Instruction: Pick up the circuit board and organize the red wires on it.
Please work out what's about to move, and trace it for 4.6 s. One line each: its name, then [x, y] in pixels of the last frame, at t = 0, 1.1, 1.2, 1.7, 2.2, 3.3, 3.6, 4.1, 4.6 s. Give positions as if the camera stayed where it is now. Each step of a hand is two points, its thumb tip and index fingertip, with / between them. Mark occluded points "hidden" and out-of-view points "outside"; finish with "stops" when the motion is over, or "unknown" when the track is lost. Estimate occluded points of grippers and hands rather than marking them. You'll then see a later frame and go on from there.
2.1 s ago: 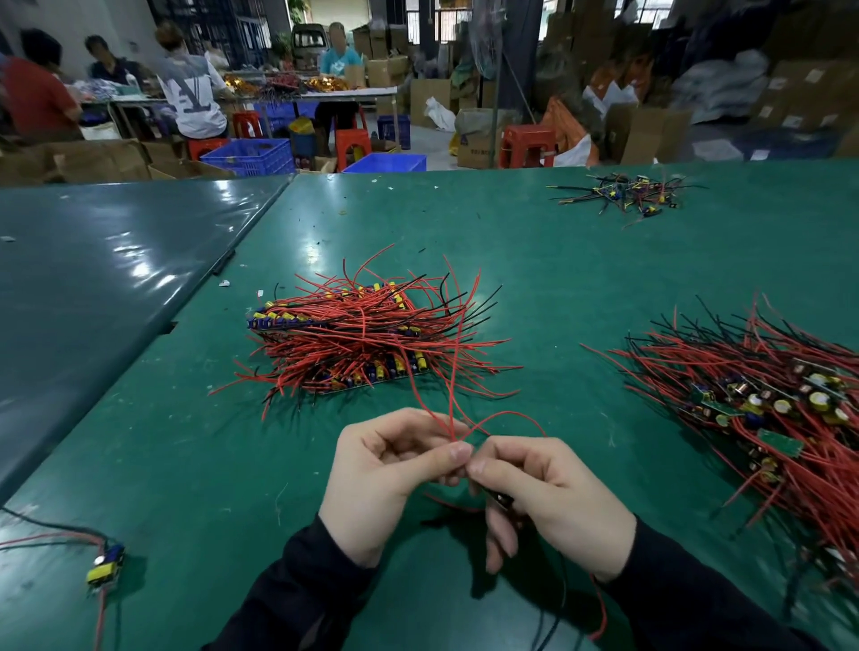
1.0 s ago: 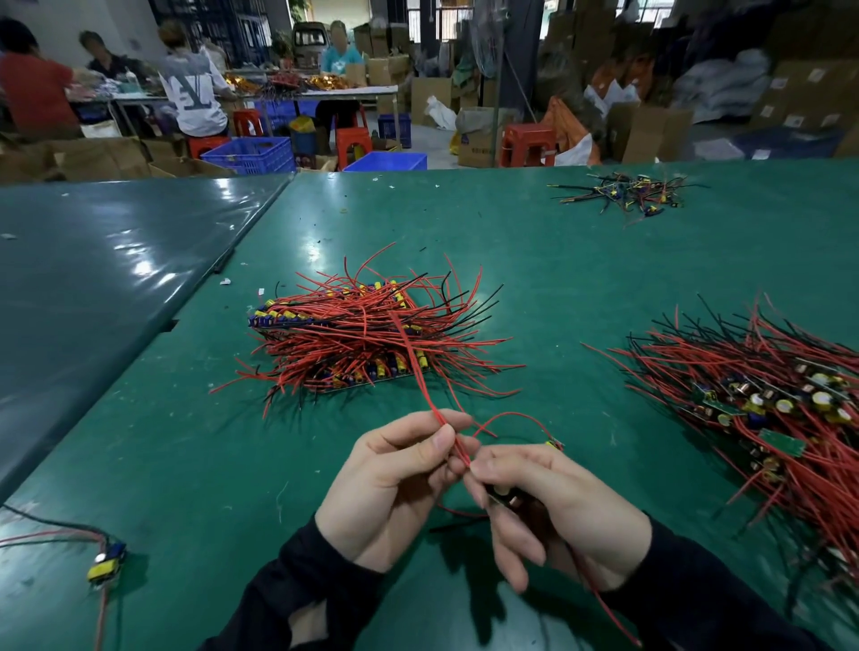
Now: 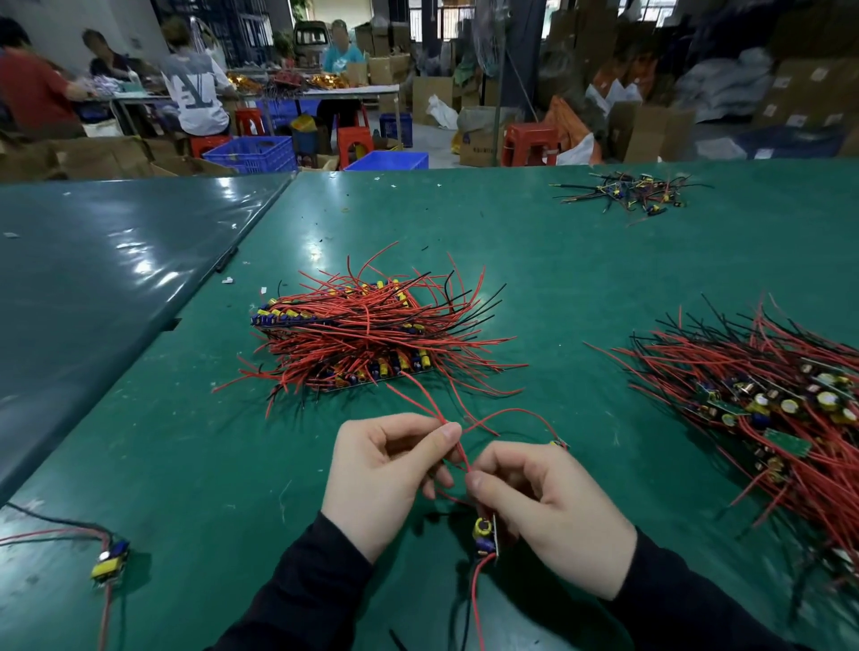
small circuit board with red and black wires: [485, 534] [530, 520] [525, 518] [520, 508] [520, 507] [512, 516] [508, 526] [506, 539] [493, 540]
left hand: [458, 429]/[463, 447] [449, 428]/[462, 411] [451, 432]/[466, 412] [431, 407]/[443, 416] [404, 396]/[413, 418] [463, 440]/[472, 430] [443, 434]/[449, 422] [413, 396]/[416, 387] [385, 384]/[390, 374]
right hand: [462, 475]/[481, 508] [465, 471]/[467, 500] [464, 474]/[468, 504] [458, 479]/[462, 516] [453, 480]/[458, 505] [462, 466]/[467, 505] [460, 478]/[462, 515] [449, 489]/[450, 527] [447, 498]/[428, 498]

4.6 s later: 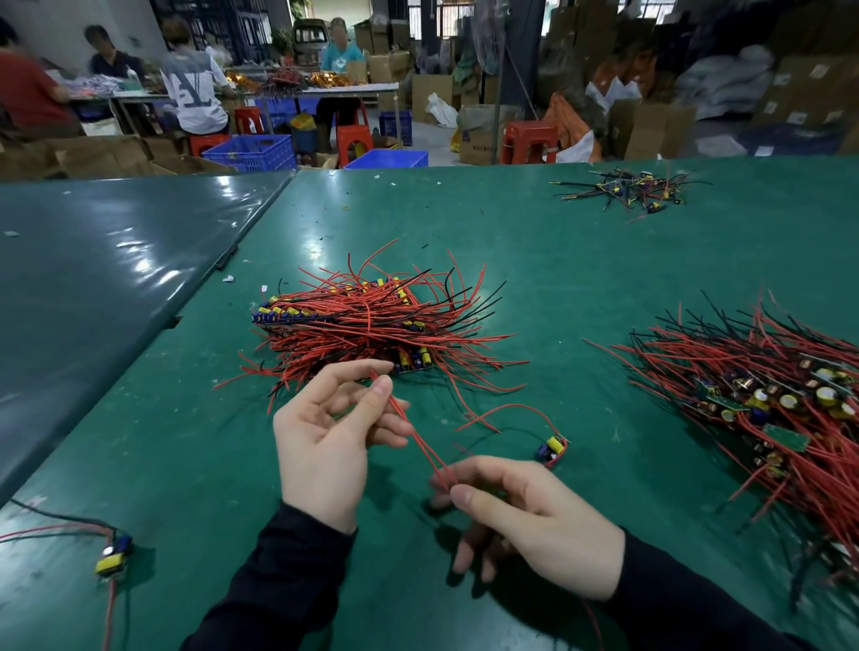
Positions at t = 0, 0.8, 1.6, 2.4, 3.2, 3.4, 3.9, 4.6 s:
small circuit board with red and black wires: [494, 534] [514, 422] [473, 443] [485, 463] [516, 508] [518, 490] [509, 514] [511, 529]
left hand: [386, 380]/[391, 370] [480, 481]/[497, 461] [472, 436]/[464, 422] [472, 442]/[457, 433] [490, 490]/[487, 465] [500, 466]/[496, 449] [455, 434]/[465, 444] [433, 412]/[449, 409]
right hand: [447, 494]/[429, 494] [520, 410]/[520, 412] [488, 441]/[470, 438] [466, 465]/[456, 486] [471, 467]/[484, 514] [469, 458]/[491, 503] [471, 472]/[493, 522] [461, 492]/[469, 534]

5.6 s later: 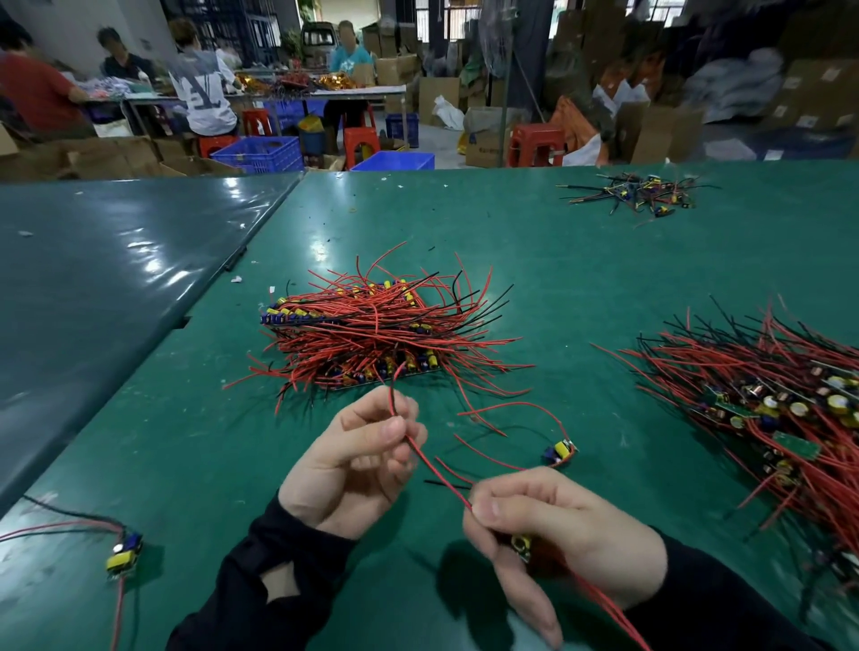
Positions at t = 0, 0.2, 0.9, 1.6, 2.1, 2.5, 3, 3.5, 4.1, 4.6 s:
small circuit board with red and black wires: [519, 545] [527, 560] [514, 535] [505, 535] [501, 542] [502, 546] [502, 531] [508, 513] [504, 518] [502, 534]
left hand: [415, 428]/[410, 408] [409, 393]/[420, 391] [404, 395]/[398, 384] [410, 405]/[418, 400] [397, 393]/[418, 395] [400, 393]/[415, 382] [421, 403]/[415, 374] [451, 431]/[473, 424] [403, 395]/[418, 378] [399, 389]/[407, 377]
right hand: [464, 499]/[484, 543] [465, 519]/[486, 562] [465, 494]/[483, 533] [460, 505]/[471, 545] [457, 505]/[469, 539] [454, 506]/[468, 544] [460, 492]/[468, 528] [470, 472]/[470, 509] [464, 481]/[469, 522] [459, 495]/[467, 533]

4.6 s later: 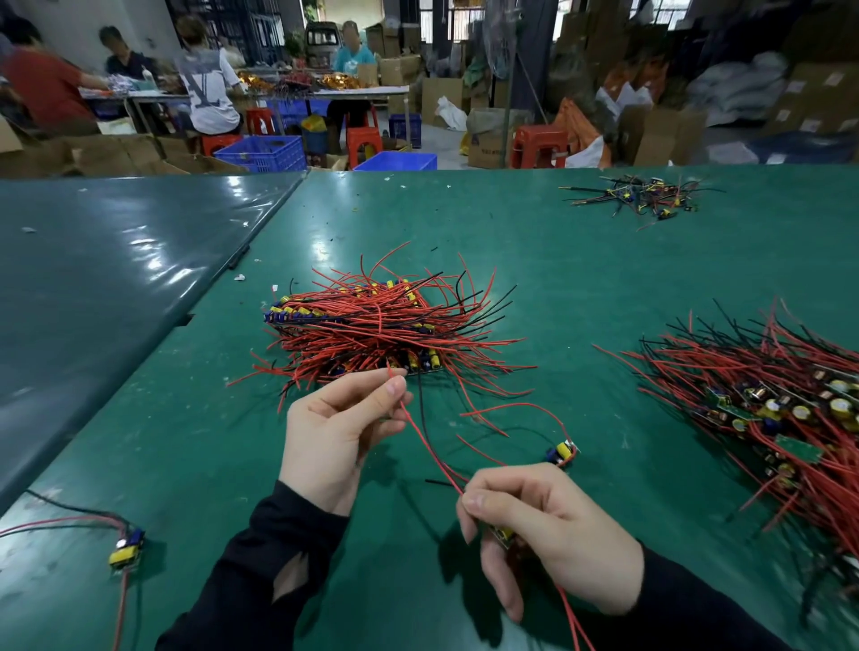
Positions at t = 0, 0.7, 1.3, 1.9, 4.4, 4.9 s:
small circuit board with red and black wires: [505, 536] [508, 525] [507, 537] [527, 504] hidden [766, 371]
small circuit board with curled red and black wires: [562, 454] [562, 454] [562, 454] [562, 454] [562, 454] [529, 455]
left hand: [402, 389]/[410, 377] [395, 391]/[395, 385] [426, 420]/[422, 410] [405, 410]/[413, 397] unknown
right hand: [461, 496]/[469, 534] [463, 491]/[477, 532] [463, 495]/[473, 534] [480, 482]/[498, 515] unknown

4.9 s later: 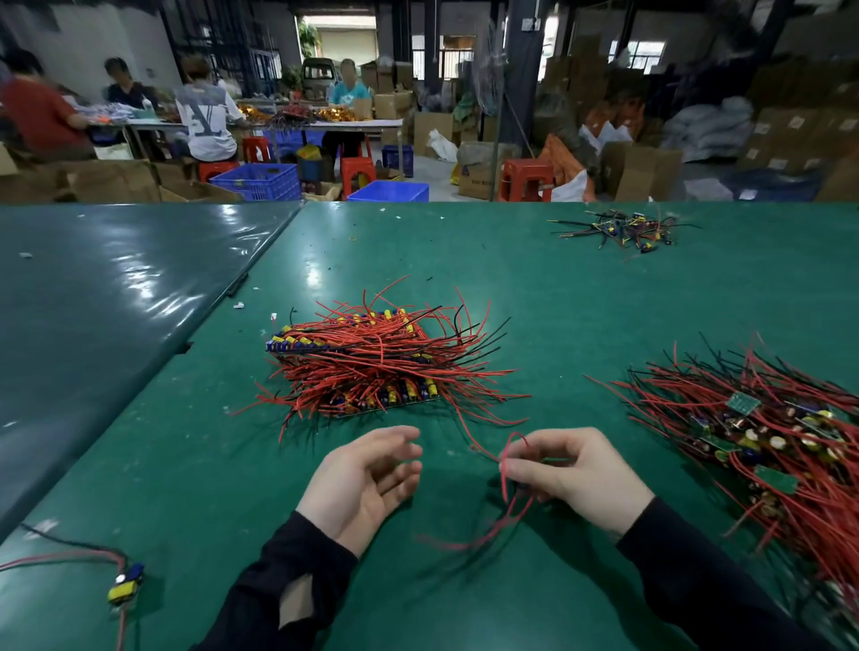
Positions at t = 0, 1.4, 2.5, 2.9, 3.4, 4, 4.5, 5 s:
small circuit board with curled red and black wires: [528, 483] [483, 524] [492, 500] [510, 511] [511, 528] [510, 571] [501, 551] [501, 572]
left hand: [407, 441]/[423, 435] [485, 549]/[508, 504] [478, 474]/[476, 477] [479, 470]/[478, 469] [475, 477]/[460, 475] [455, 487]/[445, 462] [447, 456]/[440, 449] [431, 437]/[400, 444]
right hand: [496, 475]/[503, 468] [472, 554]/[482, 495] [466, 513]/[459, 494] [465, 497]/[462, 517] [464, 504]/[459, 511] [458, 531]/[440, 554] [452, 523]/[447, 535] [453, 540]/[439, 553]

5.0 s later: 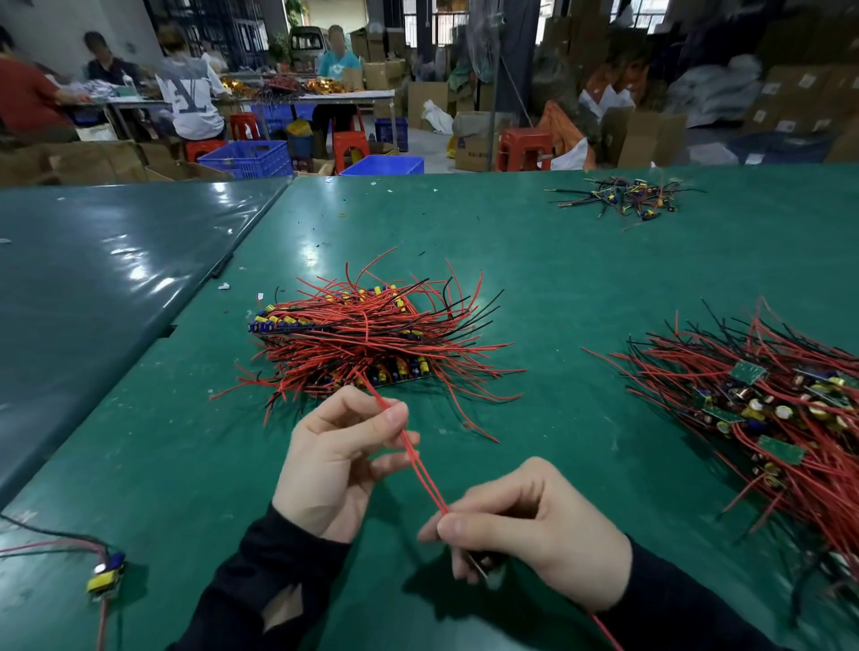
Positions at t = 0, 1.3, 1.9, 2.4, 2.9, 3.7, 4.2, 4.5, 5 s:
small circuit board with curled red and black wires: [486, 560] [485, 537] [502, 524] [498, 529] [494, 532] [486, 554] [497, 531] [490, 566] [486, 560]
left hand: [415, 416]/[382, 425] [375, 395]/[365, 409] [474, 487]/[485, 477] [464, 460]/[476, 451] [461, 452]/[466, 446] [436, 441]/[440, 436] [434, 419]/[444, 421] [411, 407]/[419, 412] [375, 386]/[388, 393]
right hand: [439, 524]/[424, 538] [434, 506]/[432, 520] [459, 486]/[448, 527] [453, 491]/[445, 527] [450, 495]/[442, 523] [442, 517]/[448, 546] [451, 493]/[452, 525] [442, 519]/[437, 539] [432, 520]/[437, 543]

